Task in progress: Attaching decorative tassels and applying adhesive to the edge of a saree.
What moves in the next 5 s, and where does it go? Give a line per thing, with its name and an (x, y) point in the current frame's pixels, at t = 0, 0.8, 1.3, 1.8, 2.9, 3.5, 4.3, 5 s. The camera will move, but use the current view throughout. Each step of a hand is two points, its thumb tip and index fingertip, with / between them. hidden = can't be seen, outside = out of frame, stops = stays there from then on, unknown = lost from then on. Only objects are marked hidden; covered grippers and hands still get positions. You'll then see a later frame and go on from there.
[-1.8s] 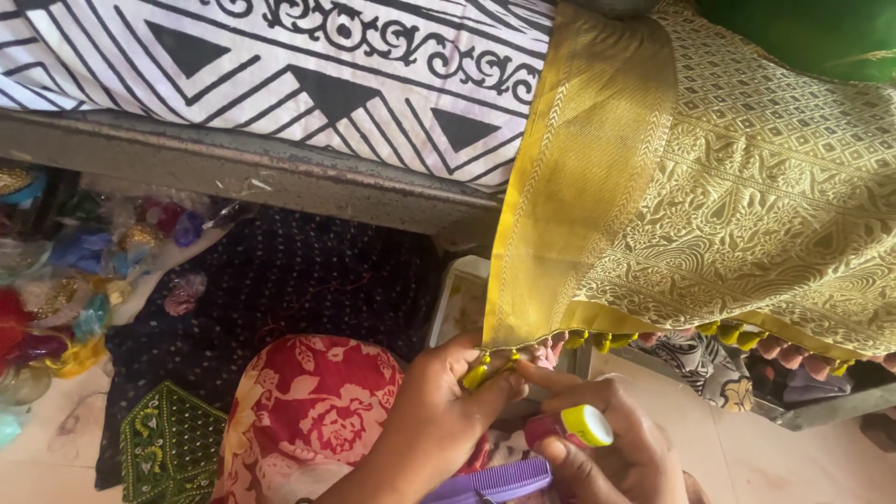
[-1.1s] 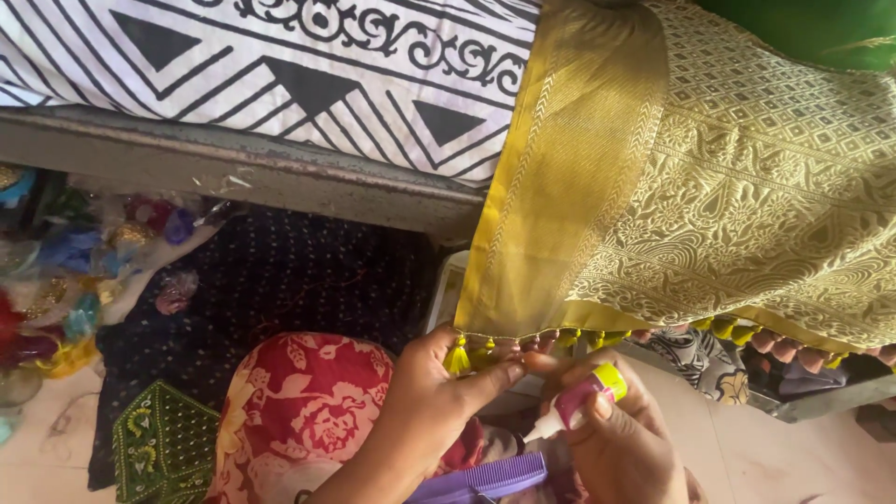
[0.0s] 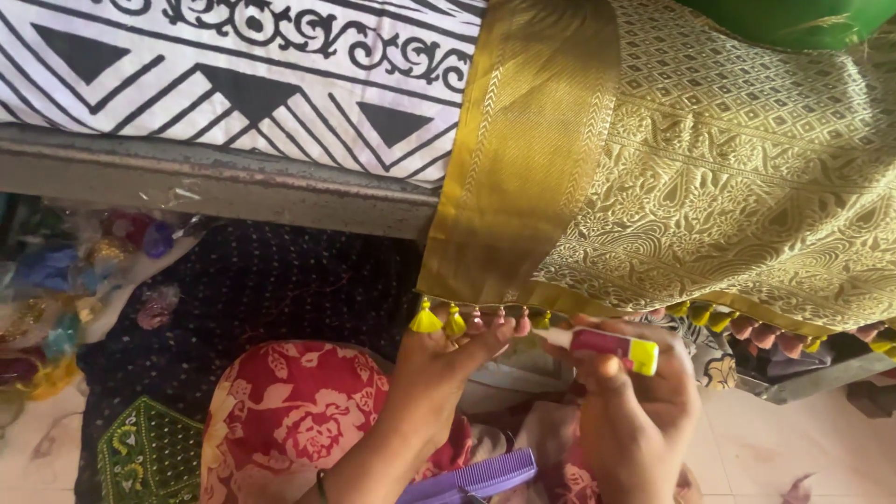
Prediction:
small maroon and yellow glue bottle: (603, 346) (579, 341) (628, 346) (590, 351) (616, 353) (627, 364) (665, 371) (670, 377)
gold brocade saree with tassels: (717, 189) (726, 182) (720, 184) (724, 187) (719, 187) (709, 189) (691, 192) (686, 189)
left hand: (504, 334)/(497, 304) (511, 341)/(508, 322) (518, 338)/(500, 293) (529, 347)/(518, 301) (549, 351)/(542, 320) (574, 353)/(560, 307) (589, 357)/(576, 317) (587, 355)/(574, 317)
right hand: (607, 359)/(613, 331) (579, 348)/(587, 325) (634, 354)/(639, 334) (590, 358)/(600, 337) (614, 359)/(627, 339) (628, 372)/(639, 352) (670, 378)/(676, 362) (657, 383)/(680, 366)

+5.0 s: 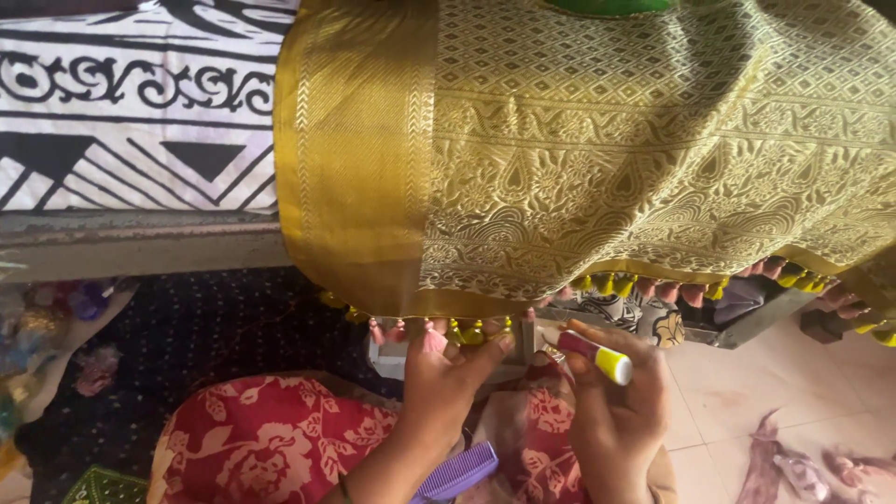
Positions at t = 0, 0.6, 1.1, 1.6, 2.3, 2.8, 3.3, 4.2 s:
small maroon and yellow glue bottle: (588, 351) (627, 334) (607, 342) (581, 364) (585, 349) (660, 335) (624, 321) (662, 314)
gold brocade saree with tassels: (571, 162) (557, 171) (554, 158) (556, 165) (562, 162) (539, 175) (534, 167) (524, 168)
left hand: (506, 344)/(491, 308) (548, 331)/(543, 304) (541, 329)/(540, 310) (534, 335)/(530, 324) (530, 342)/(531, 334) (540, 332)/(523, 303) (550, 325)/(544, 309) (573, 311)/(568, 298)
right hand: (577, 359)/(596, 338) (629, 338)/(635, 322) (600, 347)/(614, 328) (569, 357)/(596, 344) (573, 353)/(588, 334) (656, 334)/(670, 321) (626, 324)/(631, 309) (666, 316)/(673, 303)

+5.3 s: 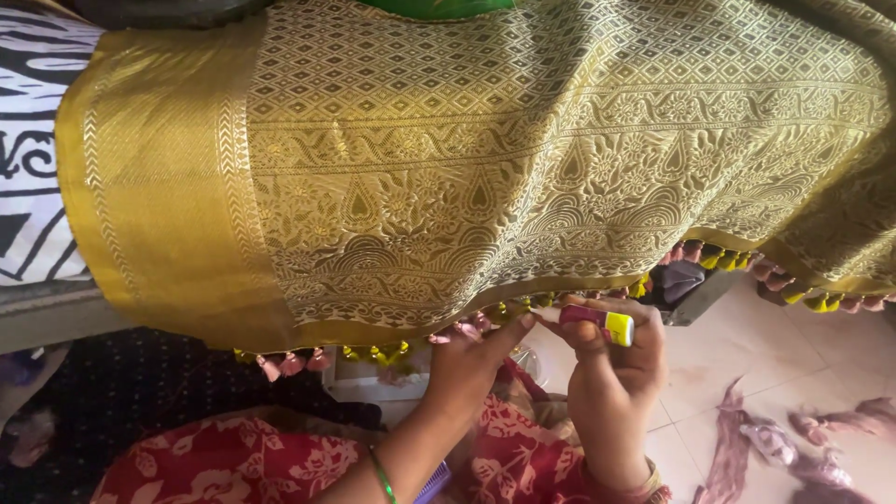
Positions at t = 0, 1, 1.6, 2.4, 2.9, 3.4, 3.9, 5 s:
small maroon and yellow glue bottle: (588, 322) (619, 317) (618, 319) (625, 326) (669, 321) (642, 330) (707, 328) (718, 319)
gold brocade saree with tassels: (434, 178) (421, 177) (415, 175) (409, 176) (405, 180) stops
left hand: (527, 321)/(518, 304) (542, 309)/(540, 296) (541, 309)/(541, 294) (572, 316)/(563, 294) (593, 313)/(588, 291) (583, 316)/(579, 299) (600, 319)/(584, 294) (616, 316)/(600, 295)
right hand: (588, 320)/(597, 310) (624, 321)/(631, 305) (613, 318)/(626, 304) (617, 328)/(636, 314) (670, 323)/(681, 313) (629, 331)/(651, 317) (692, 330)/(712, 320) (715, 318)/(723, 309)

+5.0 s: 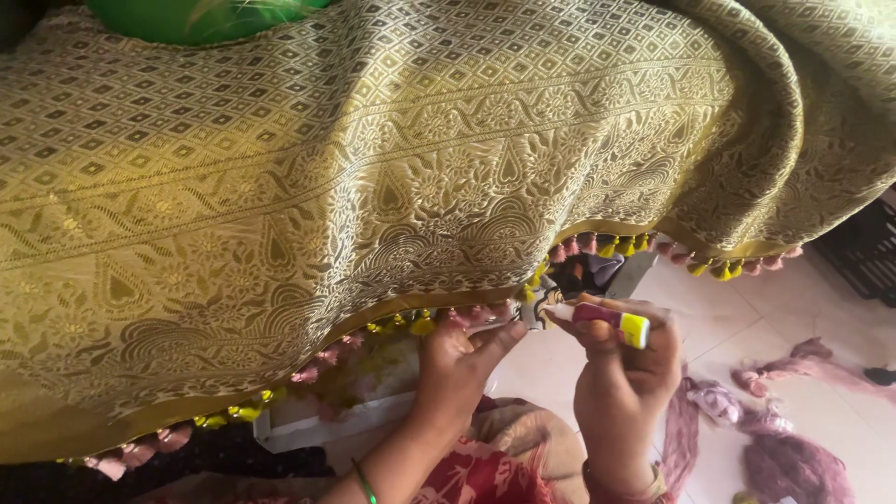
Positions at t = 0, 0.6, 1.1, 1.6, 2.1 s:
small maroon and yellow glue bottle: (603, 321) (597, 317) (625, 306) (607, 303) (634, 293)
left hand: (516, 327)/(499, 307) (539, 318)/(535, 299) (558, 302)/(547, 279) (556, 303)/(539, 304) (567, 286)/(558, 264)
right hand: (600, 320)/(608, 309) (597, 317)/(604, 306) (626, 303)/(633, 296) (602, 304)/(618, 293) (634, 292)/(640, 283)

